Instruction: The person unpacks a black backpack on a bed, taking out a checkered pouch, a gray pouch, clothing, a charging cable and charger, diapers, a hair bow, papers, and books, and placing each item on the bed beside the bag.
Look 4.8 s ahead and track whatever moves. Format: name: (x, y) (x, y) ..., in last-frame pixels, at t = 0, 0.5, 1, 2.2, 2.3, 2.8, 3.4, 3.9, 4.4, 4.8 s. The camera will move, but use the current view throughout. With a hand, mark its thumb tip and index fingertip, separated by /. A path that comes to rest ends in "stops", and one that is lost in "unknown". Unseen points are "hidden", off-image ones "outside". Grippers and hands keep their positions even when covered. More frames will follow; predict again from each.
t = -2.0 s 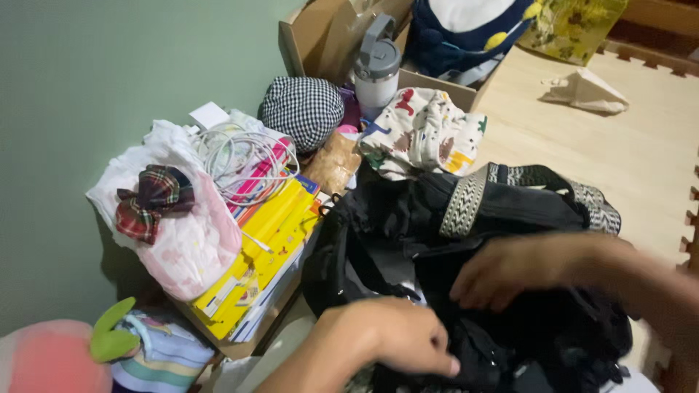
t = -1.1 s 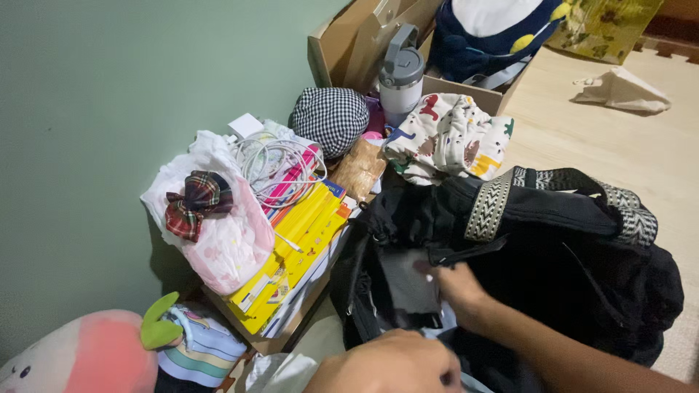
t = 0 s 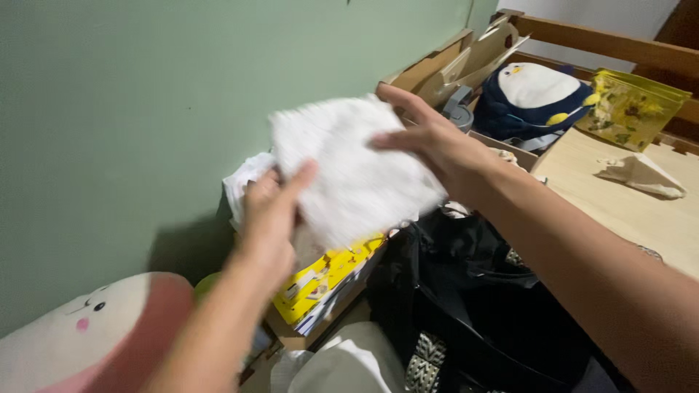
black bag with patterned straps: (491, 317) (491, 317) (517, 314) (534, 332) stops
folded white cloth: (352, 169) (248, 195) (246, 203) (246, 203) (246, 203) (246, 203) hidden hidden hidden hidden
black wide-brim hat: hidden hidden hidden (524, 244) (522, 250) (477, 238) (236, 187) stops
black cord with pendant: hidden hidden hidden hidden hidden hidden hidden hidden (478, 239) (594, 207)
left hand: (308, 170)/(311, 161) (228, 199)/(192, 198) (487, 390)/(482, 374) (461, 233)/(422, 180) (457, 241)/(429, 183) (402, 222)/(375, 199) (211, 230)/(158, 227) (388, 274)/(390, 240) (470, 273)/(481, 272) (506, 273)/(522, 280)
right hand: (377, 148)/(382, 94) (490, 335)/(467, 316) outside/(489, 390) (625, 266)/(598, 273) (618, 270)/(589, 276) (602, 227)/(546, 241) (538, 386)/(535, 378) (557, 376)/(535, 350) (522, 185)/(494, 210) (660, 161)/(631, 166)

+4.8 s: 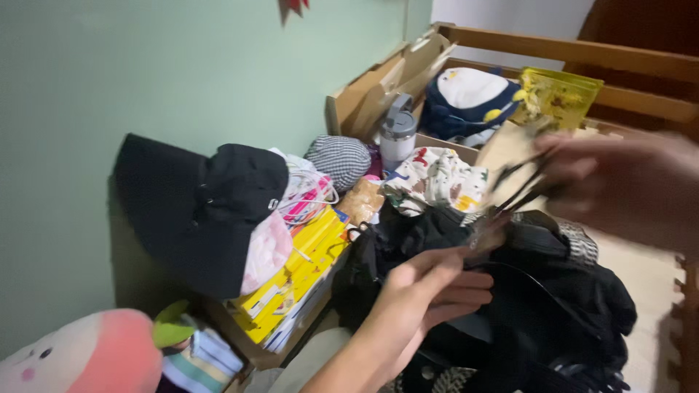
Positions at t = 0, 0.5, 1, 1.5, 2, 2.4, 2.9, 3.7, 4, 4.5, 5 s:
black bag with patterned straps: (502, 317) (463, 312) (471, 306) (475, 314) (477, 316) (473, 312) (460, 320) (475, 316) (468, 309) (475, 309) (473, 315)
black cord with pendant: (508, 194) (599, 273) (627, 338) stops
stack of paper worksheets: hidden hidden hidden hidden hidden hidden hidden hidden (500, 228) (500, 228) (483, 243)
left hand: (449, 262)/(466, 267) (464, 242)/(468, 268) (455, 268)/(460, 273) (449, 275)/(461, 274) (465, 223)/(452, 219) (584, 264)/(584, 252) (554, 288)/(559, 283) (434, 237)/(436, 231) (409, 221)/(408, 216) (477, 265)/(485, 236) (465, 274)/(477, 264)
right hand: (561, 150)/(542, 157) (594, 246)/(590, 255) (530, 253)/(516, 234) (585, 264)/(575, 242) (581, 271)/(585, 270) (580, 264)/(582, 267) (547, 277)/(554, 288) (499, 235)/(502, 239) (489, 199)/(497, 206) (506, 225)/(509, 209) (501, 270)/(479, 247)

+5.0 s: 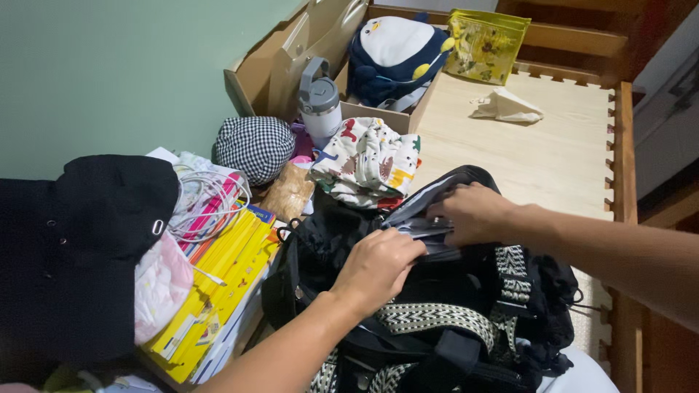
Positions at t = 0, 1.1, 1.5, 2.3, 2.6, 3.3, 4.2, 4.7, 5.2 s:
black bag with patterned straps: (426, 300) (431, 299) (441, 301) (410, 316) stops
stack of paper worksheets: (424, 229) (417, 215) (449, 228) (410, 256) (412, 300) (443, 352) (403, 302) (342, 201) (355, 182)
left hand: (410, 265)/(421, 254) (362, 216)/(373, 191) (357, 221)/(368, 198) (366, 253)/(366, 214) (345, 265)/(349, 242) (369, 304)/(365, 279) (349, 281)/(347, 253) (302, 194)/(307, 185) (317, 208)/(320, 175)
right hand: (452, 246)/(429, 222) (482, 232)/(446, 215) (513, 228)/(506, 187) (446, 218)/(451, 206) (426, 248)/(427, 213) (457, 269)/(441, 290) (412, 288)/(408, 286) (370, 221)/(364, 201) (383, 200)/(377, 182)

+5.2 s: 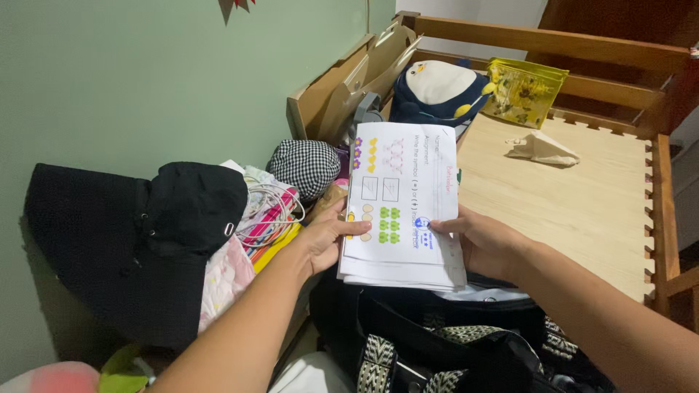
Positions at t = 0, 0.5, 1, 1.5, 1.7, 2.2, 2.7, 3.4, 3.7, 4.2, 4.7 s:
black bag with patterned straps: (459, 338) (459, 338) (459, 338) (482, 330) (472, 323) (465, 334) (465, 333) (479, 334) (479, 334) (467, 343) (467, 343)
stack of paper worksheets: (402, 205) (369, 185) (351, 199) (357, 207) stops
box of crayons: hidden hidden hidden hidden (492, 269) (469, 282) (477, 284) (500, 291) (507, 289) (525, 335) (472, 299)
left hand: (368, 226)/(369, 196) (323, 177)/(296, 144) (383, 220)/(384, 199) (485, 302)/(475, 281) (483, 344)/(479, 309) (478, 323)/(486, 317) (478, 324)/(485, 314) (447, 276)/(451, 272) (455, 228)/(451, 236) (474, 280)/(483, 287) (423, 314)/(430, 283)
right hand: (431, 224)/(423, 207) (376, 205)/(371, 201) (471, 231)/(458, 258) (516, 256)/(487, 253) (519, 222)/(502, 223) (485, 303)/(475, 263) (491, 264)/(499, 254) (529, 274)/(519, 271) (552, 284)/(542, 285) (557, 335)/(540, 319) (523, 282)/(489, 267)

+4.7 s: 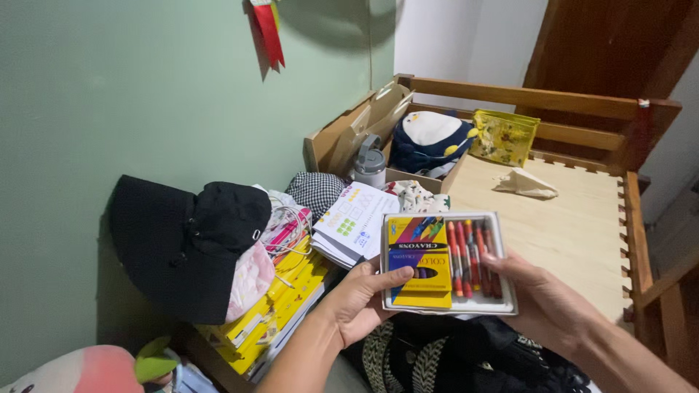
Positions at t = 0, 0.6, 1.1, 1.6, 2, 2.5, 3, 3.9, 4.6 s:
black bag with patterned straps: (453, 355) (453, 355) (453, 355) (481, 350) (463, 336) (475, 327) (469, 326) (466, 321) (455, 332)
box of crayons: (446, 263) (396, 240) (350, 206) (358, 228) stops
rolled black socks: hidden hidden hidden hidden hidden hidden hidden (403, 198) (348, 230)
left hand: (409, 272)/(417, 257) (378, 246)/(376, 239) (344, 209)/(344, 215) (333, 239)/(349, 231) (411, 245)/(414, 248) (452, 211)/(450, 227) (435, 183)/(450, 205) (402, 181)/(421, 176) (360, 228)/(347, 203)
right hand: (484, 252)/(463, 251) (435, 251)/(423, 250) (399, 184)/(396, 172) (496, 279)/(451, 258) (486, 256)/(459, 230) (518, 270)/(505, 275) (472, 322)/(479, 327) (519, 203)/(491, 217) (478, 383)/(452, 367)

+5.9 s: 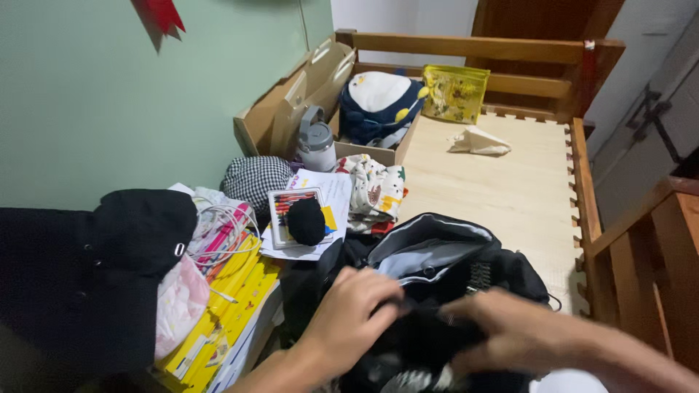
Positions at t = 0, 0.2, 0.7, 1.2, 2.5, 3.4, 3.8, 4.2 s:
black bag with patterned straps: (421, 311) (426, 311) (422, 325) (431, 340) (427, 325) (427, 336) (427, 349) (447, 352)
red book: hidden hidden hidden hidden (386, 337) (388, 322) (425, 300) (418, 252)
left hand: (396, 311)/(393, 303) (422, 244)/(414, 238) (379, 335)/(345, 322) (292, 192)/(351, 196) (397, 392)/(399, 384) outside/(397, 354) (405, 385)/(415, 363) (393, 278)/(382, 240)
right hand: (457, 365)/(437, 326) (473, 283)/(467, 279) (444, 286)/(449, 275) (418, 335)/(417, 297) (400, 336)/(407, 336) (401, 330)/(409, 311) (409, 260)/(417, 236) (408, 205)/(409, 184)

